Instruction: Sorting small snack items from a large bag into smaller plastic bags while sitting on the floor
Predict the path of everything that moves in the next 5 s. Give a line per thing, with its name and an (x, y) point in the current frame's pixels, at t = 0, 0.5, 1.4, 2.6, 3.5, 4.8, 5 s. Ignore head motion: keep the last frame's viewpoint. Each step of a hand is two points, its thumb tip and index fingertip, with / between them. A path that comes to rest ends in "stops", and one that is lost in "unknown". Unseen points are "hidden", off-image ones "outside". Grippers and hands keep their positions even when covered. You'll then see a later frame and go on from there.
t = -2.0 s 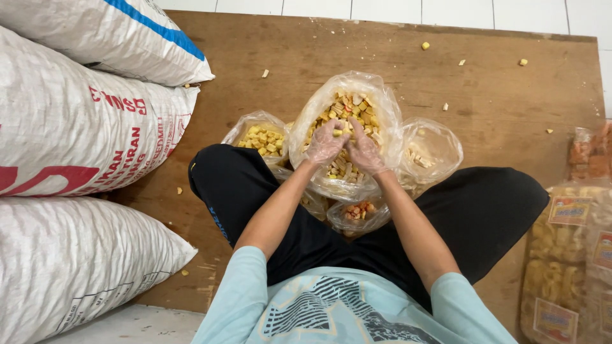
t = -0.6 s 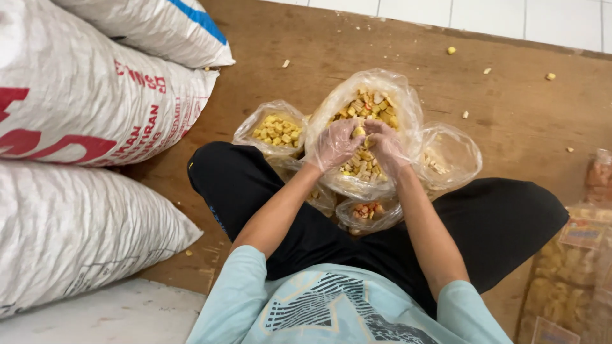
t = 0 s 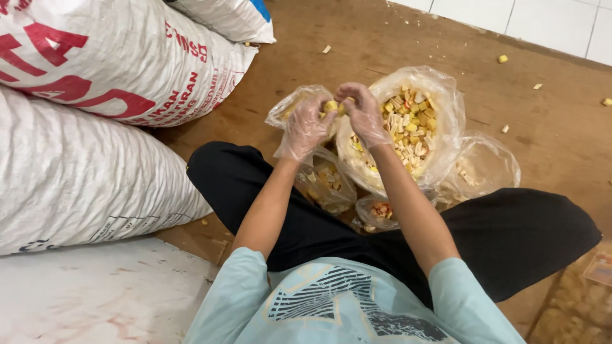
left hand: (339, 110)/(329, 102) (315, 104)/(306, 90) (387, 137)/(387, 136) (384, 144)/(394, 147) (388, 155)/(388, 147) (406, 122)/(411, 112) (400, 122)/(408, 111)
right hand: (344, 102)/(343, 86) (325, 95)/(324, 76) (412, 134)/(412, 121) (398, 147)/(398, 143) (395, 157)/(400, 154) (418, 125)/(419, 120) (417, 121)/(415, 117)

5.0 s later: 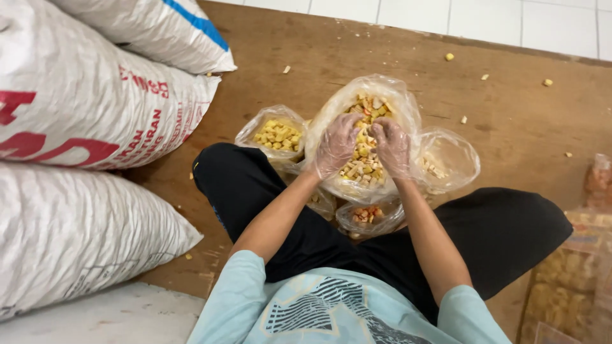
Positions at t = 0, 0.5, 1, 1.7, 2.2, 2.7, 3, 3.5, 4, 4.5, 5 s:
yellow snack pieces: (363, 123) (296, 111) hidden hidden hidden hidden hidden hidden hidden hidden hidden
left hand: (358, 128)/(363, 117) (296, 118)/(291, 105) (267, 117)/(257, 103) (351, 142)/(353, 128) (358, 158)/(361, 153) (353, 137)/(360, 129) (356, 132)/(354, 115) (357, 126)/(359, 120) (361, 136)/(364, 122) (315, 172)/(319, 164) (291, 184)/(293, 177)
right hand: (375, 125)/(373, 122) (300, 119)/(299, 107) (270, 114)/(273, 102) (359, 152)/(358, 142) (361, 151)/(360, 149) (366, 143)/(370, 134) (374, 136)/(374, 131) (375, 138)/(375, 133) (371, 139)/(371, 132) (321, 178)/(322, 171) (302, 188)/(303, 183)

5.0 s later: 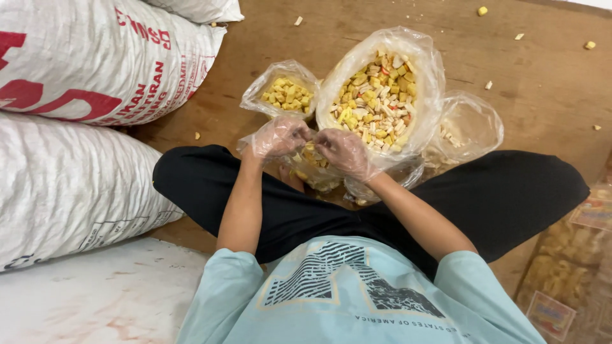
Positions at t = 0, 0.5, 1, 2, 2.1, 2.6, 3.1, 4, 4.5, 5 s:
yellow snack piece: hidden hidden hidden (388, 87) (391, 86) (372, 90) (301, 74) hidden hidden hidden
yellow snack piece: hidden hidden hidden (399, 98) (403, 93) (384, 93) (313, 75) hidden hidden hidden
left hand: (304, 143)/(306, 137) (331, 117)/(332, 110) (380, 111)/(386, 91) (388, 89)/(389, 82) (390, 89)/(390, 83) (375, 91)/(377, 82) (305, 76)/(299, 67) (360, 89)/(361, 77) (374, 101)/(373, 90) (373, 109)/(368, 105)
right hand: (315, 149)/(316, 143) (337, 132)/(339, 125) (379, 132)/(381, 124) (393, 102)/(397, 90) (399, 99)/(404, 84) (377, 95)/(385, 82) (305, 80)/(307, 63) (360, 123)/(359, 112) (365, 124)/(370, 116) (397, 90)/(402, 76)

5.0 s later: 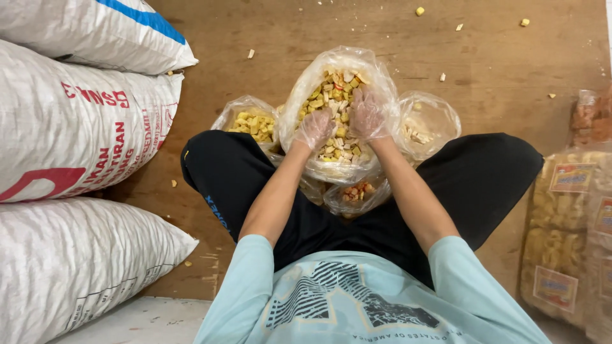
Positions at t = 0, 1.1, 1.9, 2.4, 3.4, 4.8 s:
yellow snack pieces: hidden (338, 111) (343, 102) (339, 101) (290, 111) hidden
left hand: (335, 126)/(330, 123) (331, 117)/(333, 113) (343, 104)/(340, 95) (341, 101)/(335, 89) (289, 119)/(283, 114) (328, 114)/(332, 103)
right hand: (355, 103)/(356, 89) (338, 125)/(331, 107) (341, 109)/(332, 90) (344, 106)/(342, 92) (295, 109)/(295, 104) (334, 134)/(337, 130)

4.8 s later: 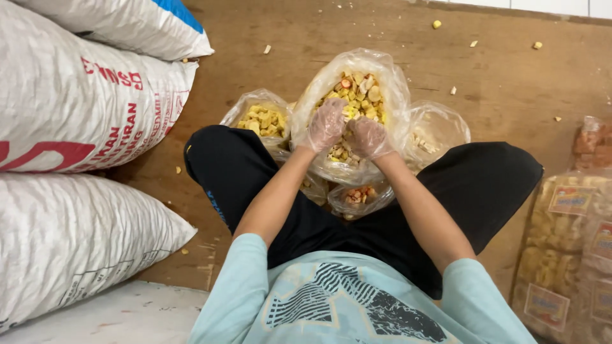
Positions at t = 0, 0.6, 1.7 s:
left hand: (343, 115)/(348, 105) (352, 115)/(351, 107) (359, 117)/(355, 112)
right hand: (347, 136)/(349, 132) (360, 129)/(365, 108) (356, 123)/(361, 109)

